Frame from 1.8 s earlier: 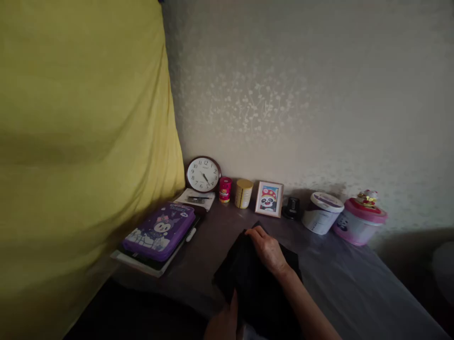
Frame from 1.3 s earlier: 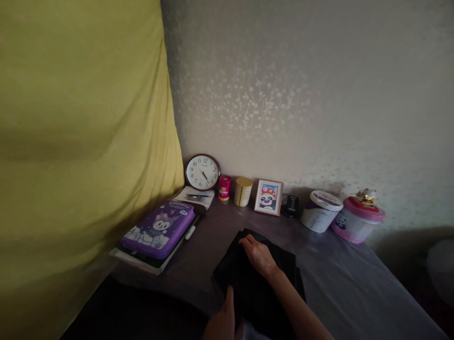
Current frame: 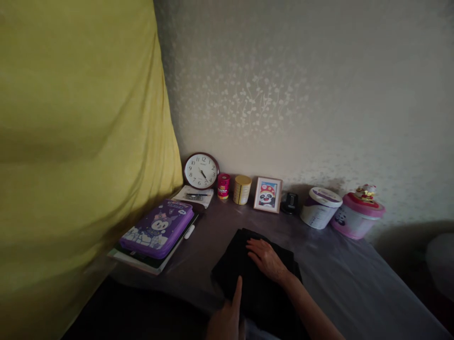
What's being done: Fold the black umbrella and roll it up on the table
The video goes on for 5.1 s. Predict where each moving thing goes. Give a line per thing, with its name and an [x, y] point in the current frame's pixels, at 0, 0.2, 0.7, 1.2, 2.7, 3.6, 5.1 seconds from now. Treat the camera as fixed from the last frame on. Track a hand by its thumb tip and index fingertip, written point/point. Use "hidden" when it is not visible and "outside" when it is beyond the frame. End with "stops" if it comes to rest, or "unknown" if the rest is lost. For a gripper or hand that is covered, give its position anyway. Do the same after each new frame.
left hand: [238, 323]/[238, 278] [237, 325]/[237, 279] [237, 323]/[235, 279] [239, 322]/[235, 279] [241, 325]/[236, 279] [248, 324]/[241, 303] [240, 324]/[240, 280]
right hand: [250, 253]/[245, 248] [247, 251]/[242, 245] [267, 232]/[263, 230] [300, 266]/[294, 253] [258, 238]/[252, 237] [243, 241]/[239, 242] [240, 244]/[237, 244]

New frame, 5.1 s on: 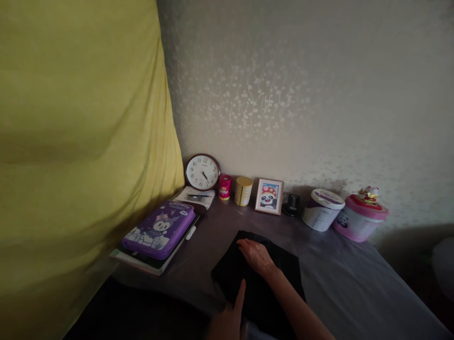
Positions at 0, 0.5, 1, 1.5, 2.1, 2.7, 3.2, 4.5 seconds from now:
right hand: [242, 246]/[238, 246] [249, 248]/[246, 245] [258, 237]/[255, 235] [302, 261]/[296, 256] [304, 286]/[294, 277] [302, 282]/[294, 278] [283, 254]/[276, 251] [247, 245]/[241, 244]

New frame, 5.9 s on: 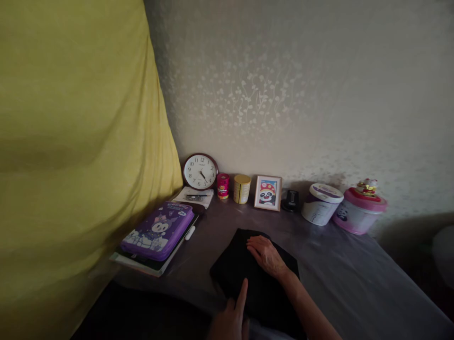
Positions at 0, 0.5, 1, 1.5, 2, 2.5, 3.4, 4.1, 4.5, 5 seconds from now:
left hand: [242, 323]/[244, 280] [243, 323]/[244, 280] [242, 322]/[243, 281] [243, 319]/[242, 281] [242, 321]/[241, 281] [245, 324]/[244, 289] [245, 327]/[249, 283] [246, 325]/[242, 280] stops
right hand: [250, 246]/[246, 244] [289, 247]/[282, 243] [303, 282]/[294, 268] [299, 285]/[290, 282] [283, 256]/[277, 252] [250, 245]/[244, 243] [244, 248]/[240, 247] [258, 238]/[254, 233] [254, 240]/[250, 238] [302, 271]/[294, 263]

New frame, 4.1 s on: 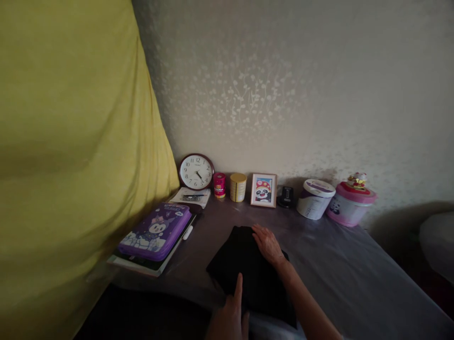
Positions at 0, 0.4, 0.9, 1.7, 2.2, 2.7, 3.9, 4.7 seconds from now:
right hand: [255, 234]/[250, 229] [250, 236]/[246, 234] [297, 263]/[290, 257] [295, 277]/[284, 268] [278, 253]/[270, 249] [246, 243]/[239, 241] [252, 245]/[247, 243] [277, 241]/[272, 238]

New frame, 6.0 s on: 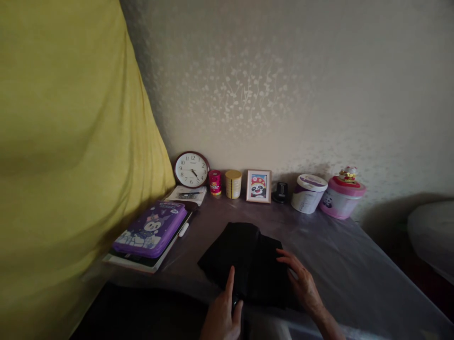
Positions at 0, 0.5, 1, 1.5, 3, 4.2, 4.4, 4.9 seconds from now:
right hand: [287, 267]/[278, 262] [265, 242]/[258, 239] [234, 237]/[227, 236] [231, 238]/[224, 238] [280, 233]/[275, 232] unknown

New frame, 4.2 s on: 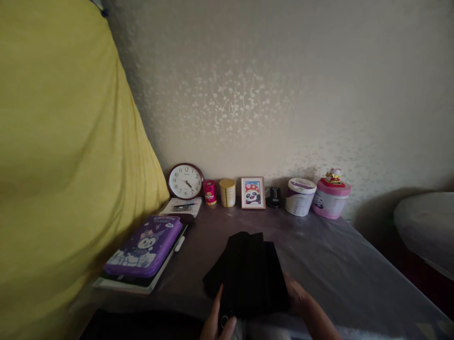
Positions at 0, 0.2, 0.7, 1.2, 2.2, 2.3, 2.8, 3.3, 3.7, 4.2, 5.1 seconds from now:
left hand: [235, 312]/[225, 282] [235, 312]/[224, 283] [237, 316]/[224, 285] [239, 321]/[228, 284] [238, 325]/[235, 285] [238, 325]/[234, 286] [237, 324]/[232, 286] stops

